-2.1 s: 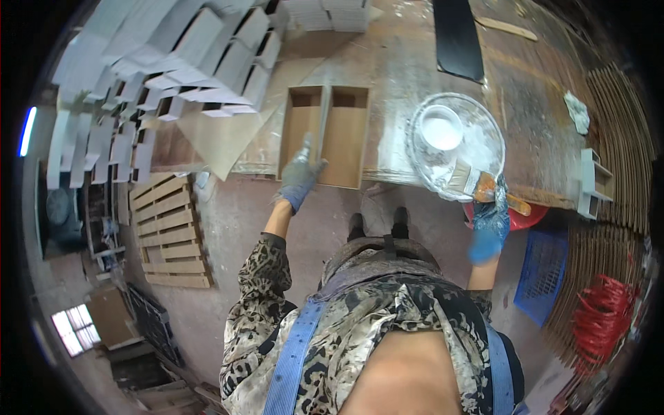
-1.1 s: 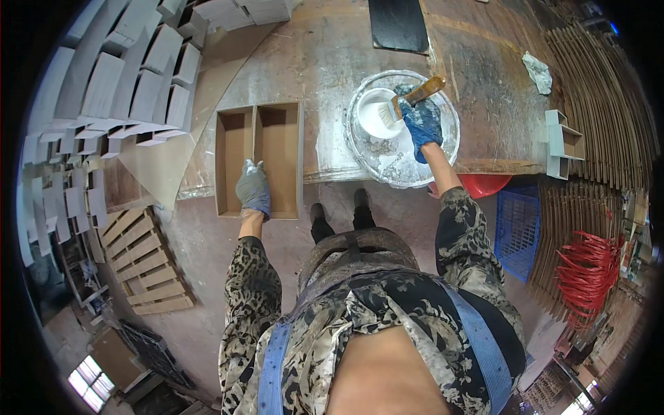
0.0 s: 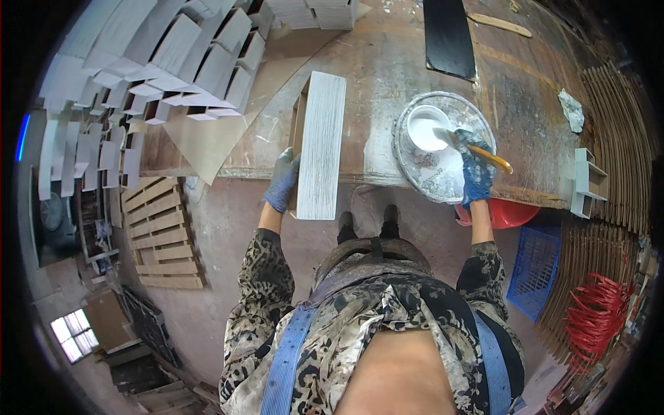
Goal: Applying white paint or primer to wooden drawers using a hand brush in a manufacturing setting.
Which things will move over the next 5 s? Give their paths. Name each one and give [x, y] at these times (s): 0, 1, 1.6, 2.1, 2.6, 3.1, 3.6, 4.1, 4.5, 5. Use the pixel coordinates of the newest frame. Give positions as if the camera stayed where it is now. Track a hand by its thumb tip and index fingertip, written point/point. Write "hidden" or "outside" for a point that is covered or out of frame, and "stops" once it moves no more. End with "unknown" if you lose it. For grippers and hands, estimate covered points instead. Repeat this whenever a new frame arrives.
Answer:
white wooden drawer with divider: [316, 145] [322, 148] [326, 147] [329, 156] [324, 155] [317, 116] [312, 106] [315, 102] [350, 138] [342, 125]
paintbrush with orange wooden handle: [472, 149] [364, 92] [360, 217] [359, 57] [393, 35] [346, 227] [384, 228] [404, 246] [403, 119] [486, 82]
left hand: [306, 152]/[308, 153] [311, 153]/[313, 151] [310, 154]/[312, 155] [313, 157]/[307, 155] [308, 157]/[308, 156] [305, 126]/[307, 131] [301, 118]/[307, 119] [307, 117]/[312, 119] [335, 145]/[337, 147] [327, 149]/[326, 141]
right hand: [454, 153]/[456, 145] [364, 86]/[361, 73] [340, 220]/[326, 206] [355, 38]/[352, 31] [381, 35]/[382, 24] [344, 215]/[329, 210] [376, 212]/[359, 205] [409, 206]/[404, 188] [404, 110]/[400, 90] [496, 70]/[494, 51]

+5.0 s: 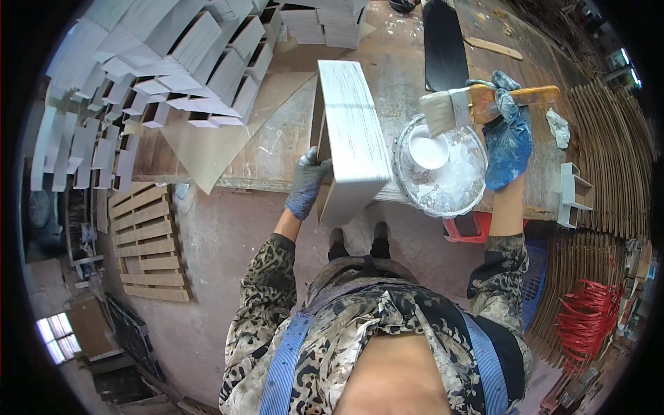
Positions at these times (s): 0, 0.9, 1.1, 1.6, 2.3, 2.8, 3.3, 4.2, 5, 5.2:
white wooden drawer with divider: [348, 140] [327, 190] [334, 188] [360, 173] [359, 171] [359, 177] [353, 180] [349, 164] stops
paintbrush with orange wooden handle: [488, 104] [455, 134] [453, 137] [431, 135] [442, 214] [380, 75] [395, 55] [441, 181] [432, 163] [452, 140]
left hand: [332, 162]/[330, 155] [317, 193]/[324, 191] [320, 195]/[325, 191] [337, 183]/[341, 178] [342, 186]/[338, 177] [337, 184]/[340, 178] [335, 189]/[336, 181] [330, 183]/[330, 175] stops
right hand: [498, 94]/[495, 76] [445, 134]/[449, 132] [445, 135]/[448, 133] [442, 125]/[435, 107] [432, 218]/[414, 206] [371, 65]/[365, 50] [390, 51]/[383, 45] [441, 194]/[438, 185] [447, 157]/[452, 150] [456, 154]/[456, 138]

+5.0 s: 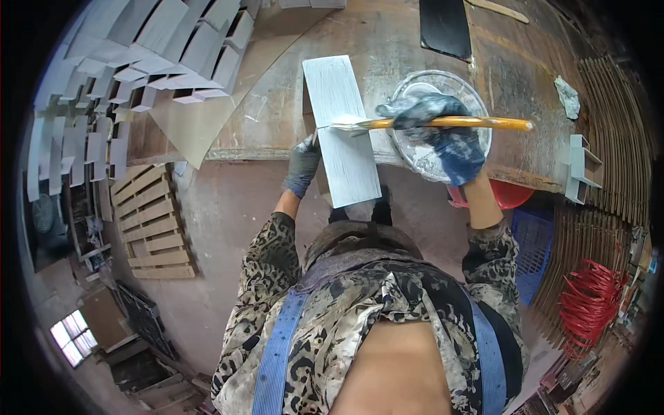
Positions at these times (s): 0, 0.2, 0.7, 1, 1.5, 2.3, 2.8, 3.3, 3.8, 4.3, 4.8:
white wooden drawer with divider: [338, 127] [341, 126] [346, 117] [341, 117] [333, 125] [349, 133] [347, 139] [342, 138] [302, 119] [316, 108] [312, 109]
paintbrush with orange wooden handle: [427, 123] [448, 98] [401, 206] [442, 216] [420, 240] [372, 56] [361, 13] outside [488, 112] [451, 95] [486, 113]
left hand: [323, 149]/[321, 141] [323, 147]/[321, 138] [325, 143]/[326, 133] [322, 146]/[324, 136] [320, 145]/[321, 133] [333, 149]/[327, 144] [328, 151]/[328, 146] [325, 152]/[323, 146] [285, 114]/[292, 112] [311, 98]/[311, 82] [317, 116]/[297, 111]
right hand: [444, 118]/[450, 110] [453, 113]/[453, 95] [401, 235]/[382, 218] [448, 254]/[421, 245] [433, 250]/[421, 237] [367, 58]/[363, 44] [357, 7]/outside [401, 29]/[378, 20] [477, 115]/[483, 100] [439, 96]/[440, 93] [477, 108]/[482, 101]

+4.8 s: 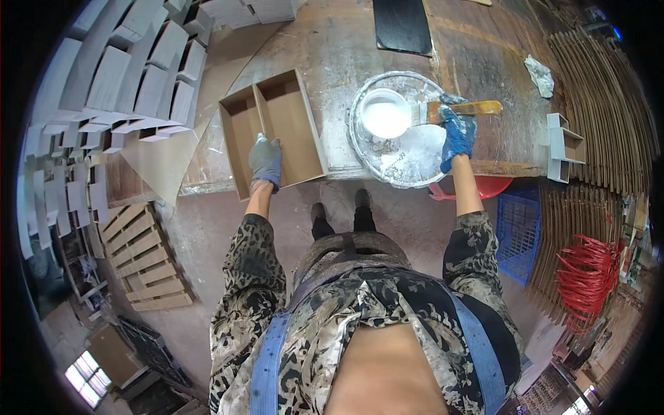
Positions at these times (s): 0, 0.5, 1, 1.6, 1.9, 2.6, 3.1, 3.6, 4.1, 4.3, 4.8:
white wooden drawer with divider: [272, 133] [271, 148] [271, 148] [273, 151] [272, 151] [267, 150] [263, 145] stops
paintbrush with orange wooden handle: [452, 111] [341, 104] [292, 153] [297, 11] [311, 13] [331, 28] [346, 196] [314, 206] [310, 159] [322, 128] [295, 176]
left hand: [278, 139]/[259, 136] [260, 159]/[259, 156] [259, 160]/[259, 155] [261, 161]/[260, 156] [260, 162]/[260, 157] [256, 163]/[257, 158] [253, 163]/[258, 157] [261, 156]/[262, 150] stops
right hand: [442, 107]/[447, 98] [344, 100]/[339, 82] [293, 149]/[274, 135] [288, 11]/[287, 1] [299, 19]/[299, 9] [324, 30]/[323, 22] [341, 194]/[328, 177] [316, 228]/[297, 210] [302, 157]/[309, 134] [305, 148]/[313, 121] [294, 167]/[297, 145]

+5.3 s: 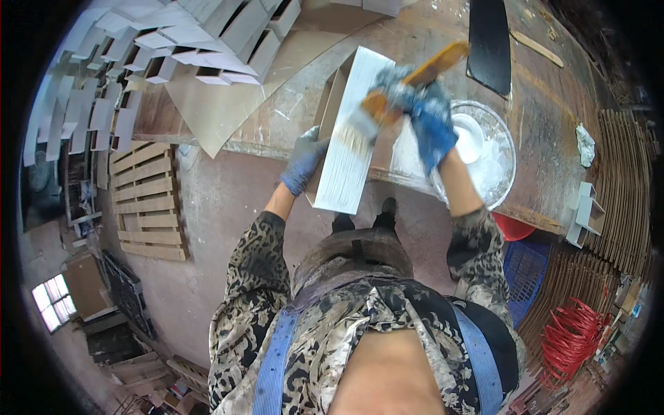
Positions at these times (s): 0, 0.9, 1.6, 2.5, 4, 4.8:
white wooden drawer with divider: [349, 131] [344, 122] [367, 122] [352, 126] [356, 126] [368, 129]
paintbrush with orange wooden handle: [399, 95] [432, 170] [389, 277] [497, 140] [439, 95] [436, 116]
left hand: [333, 139]/[333, 134] [329, 138]/[334, 135] [350, 134]/[347, 130] [336, 147]/[341, 135] stops
right hand: [394, 89]/[396, 72] [415, 173]/[414, 148] [409, 264]/[409, 237] [489, 137]/[493, 132] [443, 89]/[430, 68] [419, 143]/[403, 118]

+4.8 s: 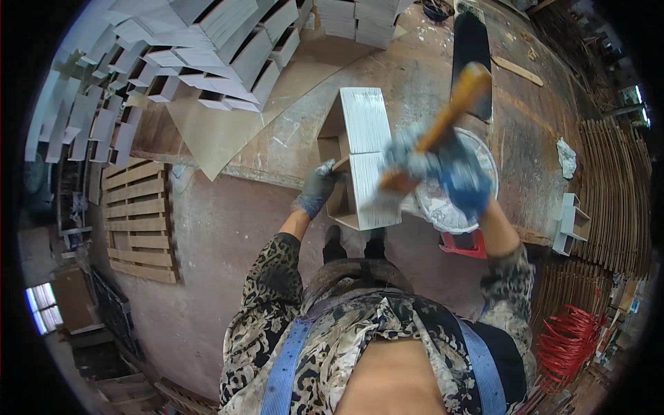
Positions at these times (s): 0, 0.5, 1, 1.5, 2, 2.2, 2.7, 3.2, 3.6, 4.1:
white wooden drawer with divider: [361, 157] [364, 164] [359, 168] [356, 160] [361, 152] [362, 149] [353, 151] [359, 147] [353, 144] [352, 150]
paintbrush with orange wooden handle: [425, 145] [388, 59] [420, 62] [399, 224] [419, 275] [427, 188] [426, 267] [436, 293] [453, 210] [451, 199]
right hand: [411, 168]/[398, 147] [379, 41]/[376, 35] [420, 46]/[415, 40] [396, 227]/[375, 217] [413, 264]/[395, 249] [419, 225]/[401, 199] [423, 273]/[409, 265] [422, 286]/[413, 281] [470, 214]/[454, 204] [451, 196]/[461, 181]

